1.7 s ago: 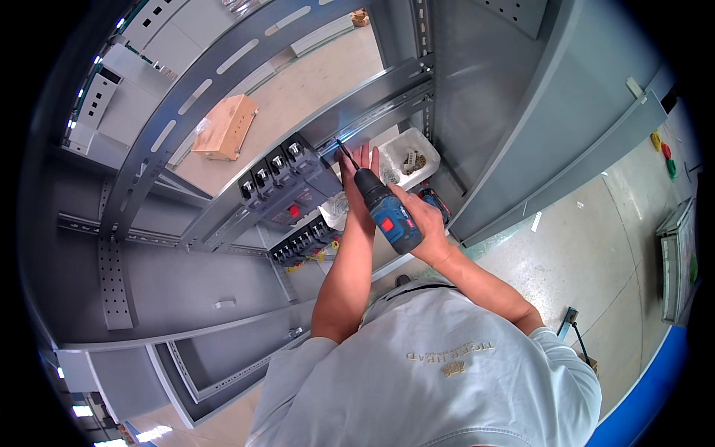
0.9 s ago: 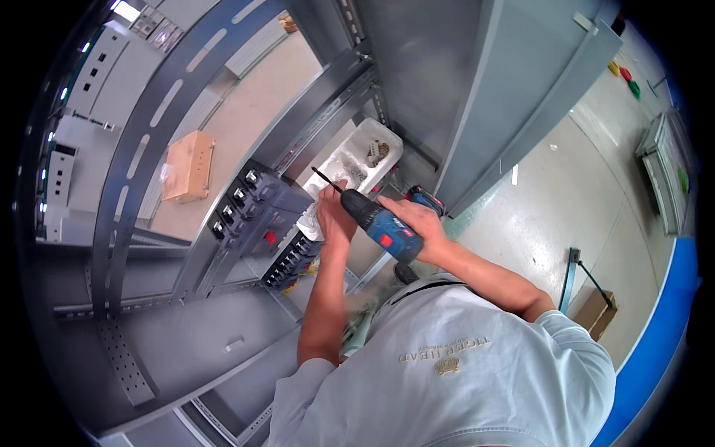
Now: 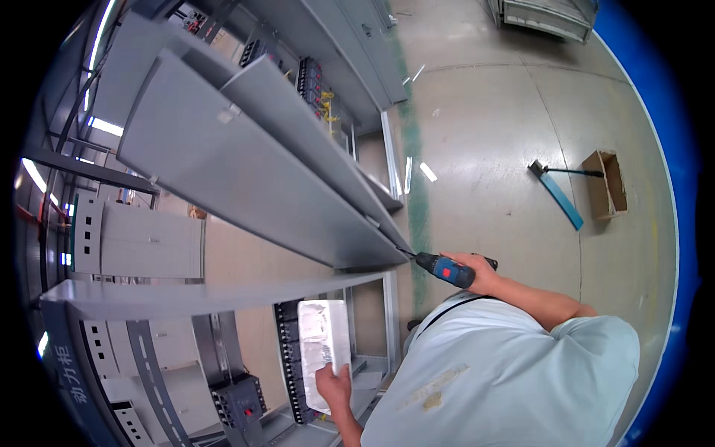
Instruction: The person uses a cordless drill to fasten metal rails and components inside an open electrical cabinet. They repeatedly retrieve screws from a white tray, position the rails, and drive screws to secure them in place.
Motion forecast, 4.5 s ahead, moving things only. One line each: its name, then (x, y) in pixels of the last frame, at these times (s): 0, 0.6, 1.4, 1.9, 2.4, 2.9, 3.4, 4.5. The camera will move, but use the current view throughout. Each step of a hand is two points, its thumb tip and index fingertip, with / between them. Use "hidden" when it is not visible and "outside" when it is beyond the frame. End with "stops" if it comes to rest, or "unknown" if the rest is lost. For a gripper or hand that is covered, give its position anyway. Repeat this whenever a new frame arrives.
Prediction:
blue and black cordless drill: (450, 269) (536, 198) (508, 102) (475, 69) (471, 71) (469, 110) (463, 109) (468, 103)
white compartment screw tray: (325, 352) (394, 120) (296, 93) (291, 97) (278, 124) stops
slotted metal DIN rail: hidden hidden hidden hidden hidden (410, 175) (420, 175) (420, 128)
left hand: (345, 367)/(335, 365) (411, 138)/(403, 138) (311, 89)/(302, 88) (306, 87)/(290, 82) (393, 122)/(386, 124) (418, 180)/(408, 179) (426, 178)/(420, 181) (424, 131)/(420, 134)
right hand: (454, 277)/(444, 254) (529, 210)/(535, 192) (504, 110)/(508, 109) (474, 75)/(474, 72) (470, 77)/(470, 76) (468, 115)/(468, 116) (462, 114)/(463, 116) (468, 109)/(468, 109)

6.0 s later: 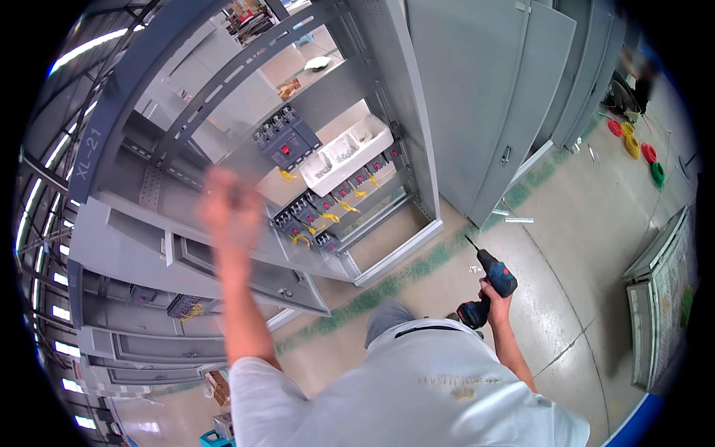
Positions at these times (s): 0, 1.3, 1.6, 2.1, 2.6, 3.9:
blue and black cordless drill: (495, 279) (366, 154) (365, 154) (369, 144) (372, 147) (379, 144)
slotted metal DIN rail: (232, 199) (342, 204) (335, 208) (338, 197) (347, 193) (356, 177)
left hand: (248, 177)/(236, 184) (349, 216)/(352, 217) (349, 210)/(348, 216) (343, 184)/(345, 187) (345, 175)/(348, 177) (336, 158)/(342, 153)
right hand: (484, 284)/(486, 280) (356, 163)/(362, 162) (355, 163)/(361, 163) (360, 154)/(365, 154) (365, 157)/(368, 155) (373, 157)/(374, 151)

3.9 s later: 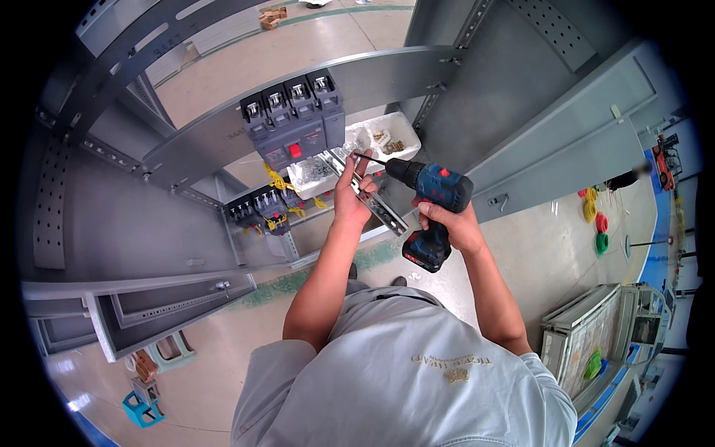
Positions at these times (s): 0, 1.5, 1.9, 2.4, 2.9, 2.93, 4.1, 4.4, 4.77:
blue and black cordless drill: (436, 192) (484, 260) (483, 260) (481, 260) (480, 259) (480, 259) (473, 262) stops
slotted metal DIN rail: (364, 193) (381, 219) (384, 217) (381, 212) (382, 211) (382, 211) (397, 216) stops
small metal screw: hidden (395, 200) (395, 195) (391, 195) (392, 190) (392, 190) (401, 186) (402, 183) (402, 180)
left hand: (346, 159)/(355, 153) (389, 198)/(396, 194) (386, 193)/(392, 188) (382, 187)/(387, 183) (385, 187)/(392, 186) (384, 186)/(392, 185) (391, 182)/(399, 181) stops
right hand: (422, 206)/(424, 195) (471, 278)/(471, 260) (469, 277)/(469, 257) (466, 277)/(467, 255) (465, 275)/(466, 253) (465, 275)/(466, 253) (457, 276)/(465, 244) (451, 276)/(457, 250) (453, 273)/(460, 247)

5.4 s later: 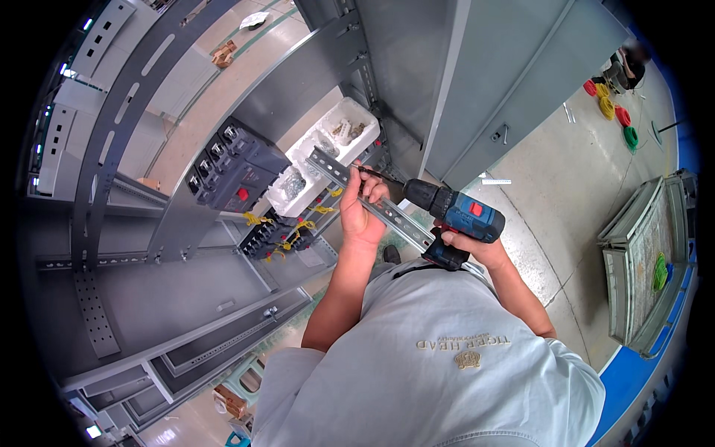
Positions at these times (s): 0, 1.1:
blue and black cordless drill: (461, 216) (510, 209)
slotted metal DIN rail: (371, 200) (381, 186)
small metal screw: (360, 168) (418, 134)
left hand: (349, 169)/(355, 164) (361, 178)/(368, 186)
right hand: (445, 237)/(443, 217) (493, 229)/(493, 206)

